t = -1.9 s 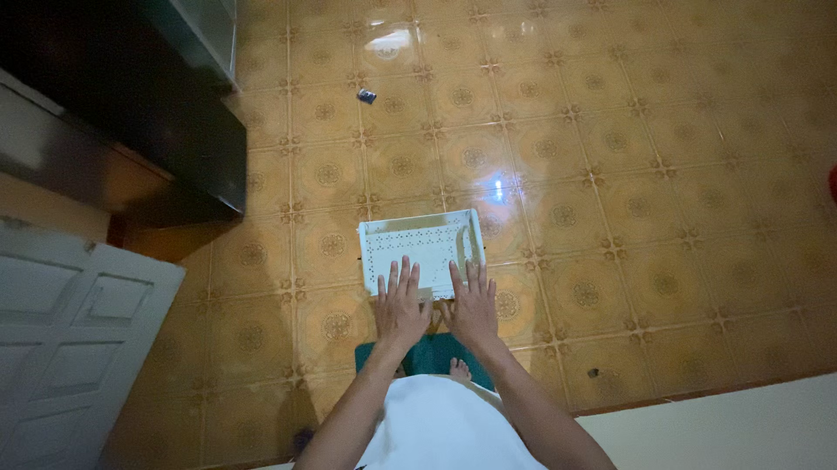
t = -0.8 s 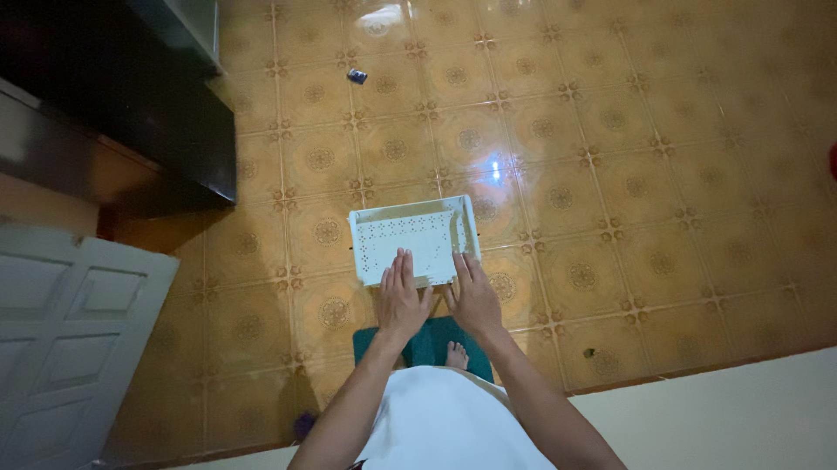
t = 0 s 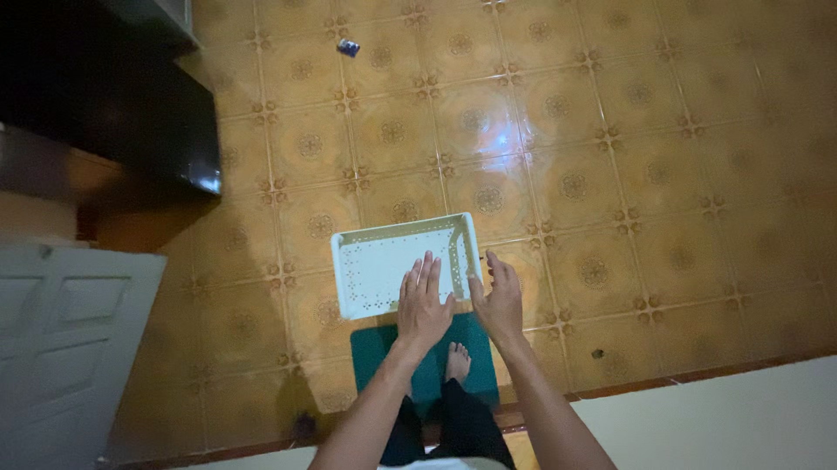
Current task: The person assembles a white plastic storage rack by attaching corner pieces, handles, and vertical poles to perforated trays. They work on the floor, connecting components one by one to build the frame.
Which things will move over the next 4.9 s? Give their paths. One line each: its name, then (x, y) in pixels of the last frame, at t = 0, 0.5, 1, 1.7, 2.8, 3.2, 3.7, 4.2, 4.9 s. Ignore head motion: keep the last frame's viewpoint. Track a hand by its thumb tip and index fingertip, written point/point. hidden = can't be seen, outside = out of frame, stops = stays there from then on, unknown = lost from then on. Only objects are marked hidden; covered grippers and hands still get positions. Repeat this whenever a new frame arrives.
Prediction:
white U-shaped plastic handle: (473, 251) (477, 244) (473, 250) (473, 242) (472, 241) (477, 234) stops
left hand: (452, 295)/(435, 258) (463, 242)/(461, 218) (461, 243)/(469, 223) (464, 242)/(465, 225) (459, 246)/(452, 218) (482, 305)/(477, 283) (471, 305)/(476, 293) (467, 303)/(476, 293) (477, 302)/(479, 290)
right hand: (472, 277)/(490, 252) (484, 233)/(487, 230) (475, 234)/(476, 244) (470, 237)/(471, 248) (478, 245)/(476, 244) (485, 291)/(490, 281) (478, 293)/(485, 288) (485, 283)/(484, 294) (473, 269)/(481, 275)

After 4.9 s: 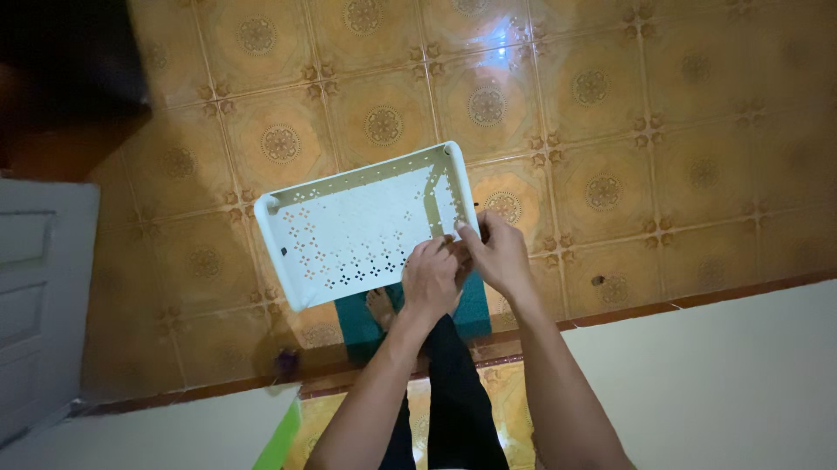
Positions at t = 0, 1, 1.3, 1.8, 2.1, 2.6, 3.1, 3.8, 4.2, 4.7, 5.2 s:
white plastic tiered storage rack: (368, 226) (370, 228) (369, 223) (362, 218) (364, 218) (352, 169) stops
white U-shaped plastic handle: (466, 191) (474, 194) (506, 193) (541, 225) (539, 217) (497, 243) (536, 258) (565, 258) (569, 261) (549, 256) (545, 247)
left hand: (468, 264)/(470, 249) (462, 263)/(469, 244) (460, 264)/(466, 243) (469, 254)/(469, 240) (465, 258)/(471, 238) (485, 254)/(495, 241) (556, 278)/(552, 262) (599, 265)/(602, 258) (602, 261)/(606, 261) (578, 258)/(586, 255) (566, 252)/(570, 253)
right hand: (460, 224)/(471, 230) (468, 221)/(475, 223) (485, 219)/(489, 222) (526, 227)/(520, 231) (519, 227)/(512, 231) (502, 264)/(497, 250) (561, 285)/(556, 276) (606, 271)/(610, 265) (601, 267)/(603, 264) (579, 262)/(587, 256) (574, 261)/(581, 254)

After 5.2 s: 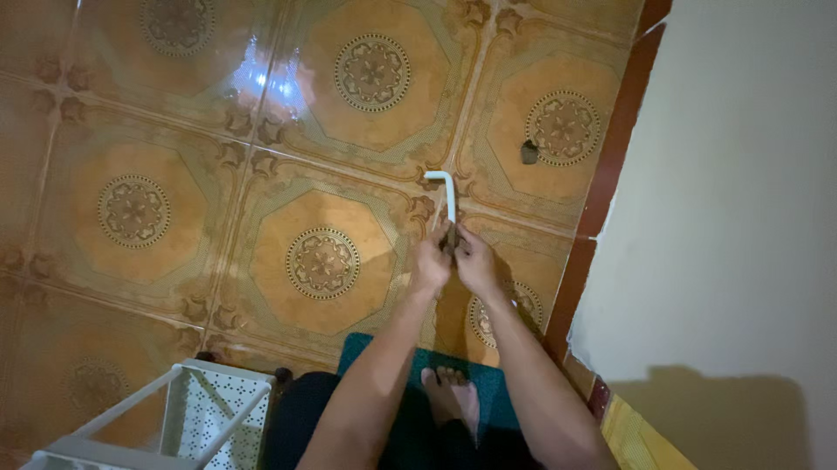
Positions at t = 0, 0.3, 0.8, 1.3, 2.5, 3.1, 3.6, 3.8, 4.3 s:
white plastic tiered storage rack: (190, 428) (190, 428) (190, 428) (190, 428) (190, 428) (341, 420) (325, 463) outside outside
white U-shaped plastic handle: (451, 211) (447, 211) outside stops
left hand: (443, 244)/(451, 234) (444, 236)/(451, 234) (434, 271)/(404, 230) outside outside outside outside outside outside
right hand: (458, 249)/(461, 225) (456, 255)/(462, 225) (447, 266)/(455, 222) outside outside outside outside outside outside

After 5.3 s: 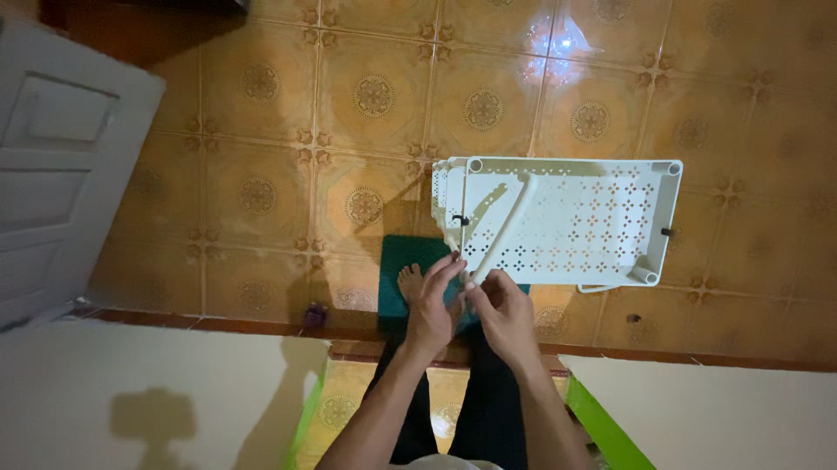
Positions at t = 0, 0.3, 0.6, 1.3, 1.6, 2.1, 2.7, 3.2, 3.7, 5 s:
white plastic tiered storage rack: (565, 221) (564, 215) (563, 208) (564, 211) (567, 213) (565, 224) (517, 184) stops
white U-shaped plastic handle: (505, 227) (501, 219) (506, 212) (499, 210) (514, 221) (530, 217) (524, 225) (568, 304) (592, 315) (554, 248)
left hand: (463, 291)/(459, 261) (453, 281)/(456, 259) (450, 273)/(455, 248) (443, 280)/(455, 250) (455, 275)/(458, 247) (455, 262)/(454, 246) (540, 255)/(541, 238) (604, 314)/(607, 308) (641, 329)/(637, 321) (585, 256)/(589, 253)
right hand: (471, 286)/(472, 284) (471, 270)/(462, 268) (473, 259)/(467, 266) (472, 262)/(464, 264) (476, 265)/(467, 264) (508, 271)/(495, 266) (547, 288)/(565, 277) (617, 320)/(615, 303) (620, 332)/(614, 328) (587, 266)/(594, 260)

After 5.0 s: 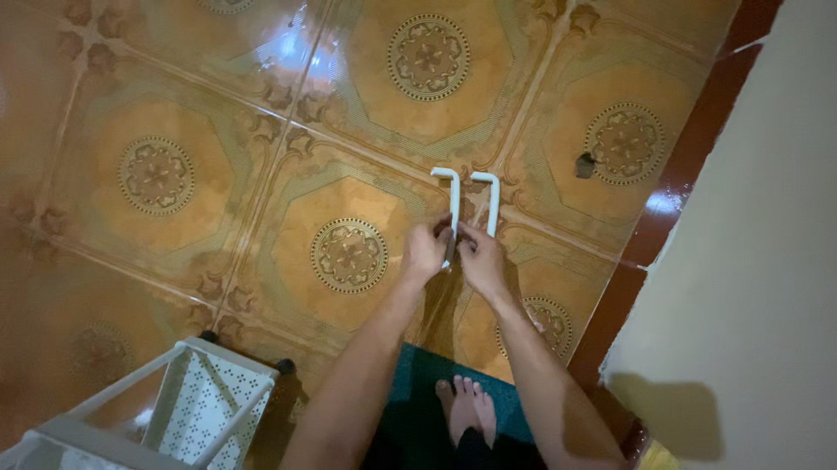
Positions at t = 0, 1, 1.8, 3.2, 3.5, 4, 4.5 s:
white plastic tiered storage rack: (177, 418) (177, 418) (177, 418) (177, 418) (177, 418) outside outside
white U-shaped plastic handle: (454, 211) (449, 206) (481, 214) stops
left hand: (448, 230)/(450, 214) (444, 231)/(449, 211) (445, 298)/(427, 257) outside outside outside outside
right hand: (462, 238)/(459, 219) (457, 241)/(453, 223) (458, 299)/(465, 256) outside outside outside outside

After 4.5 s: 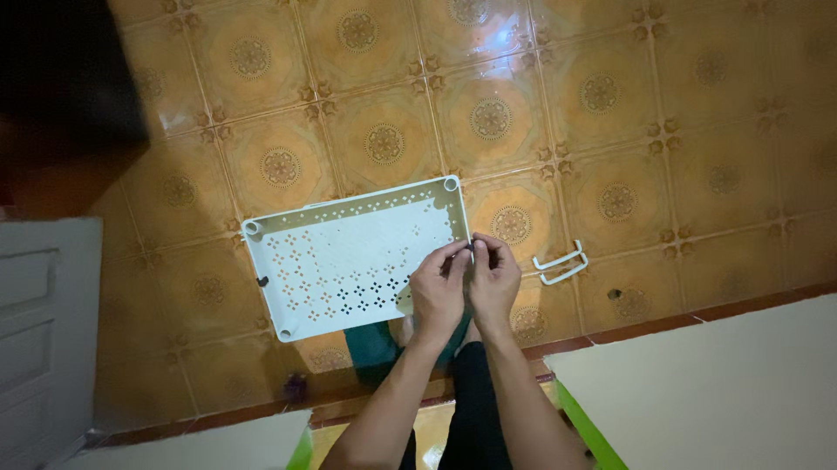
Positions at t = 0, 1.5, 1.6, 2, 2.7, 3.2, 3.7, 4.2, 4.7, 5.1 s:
small black hook clip: (469, 245) (472, 247) (472, 249) (469, 245) (479, 252) (526, 285) (623, 330) (630, 321) (603, 280) (598, 267)
left hand: (465, 252)/(462, 241) (468, 253)/(468, 243) (467, 254)/(465, 242) (461, 249)/(463, 240) (474, 256)/(473, 238) (523, 290)/(524, 275) (628, 338)/(627, 326) (631, 318)/(631, 310) (605, 275)/(606, 273) (590, 264)/(591, 259)
right hand: (479, 244)/(476, 237) (481, 244)/(479, 234) (480, 245)/(479, 234) (480, 246)/(482, 239) (491, 256)/(494, 250) (527, 301)/(533, 287) (622, 335)/(628, 330) (633, 329)/(630, 322) (602, 290)/(602, 286) (596, 279)/(604, 270)

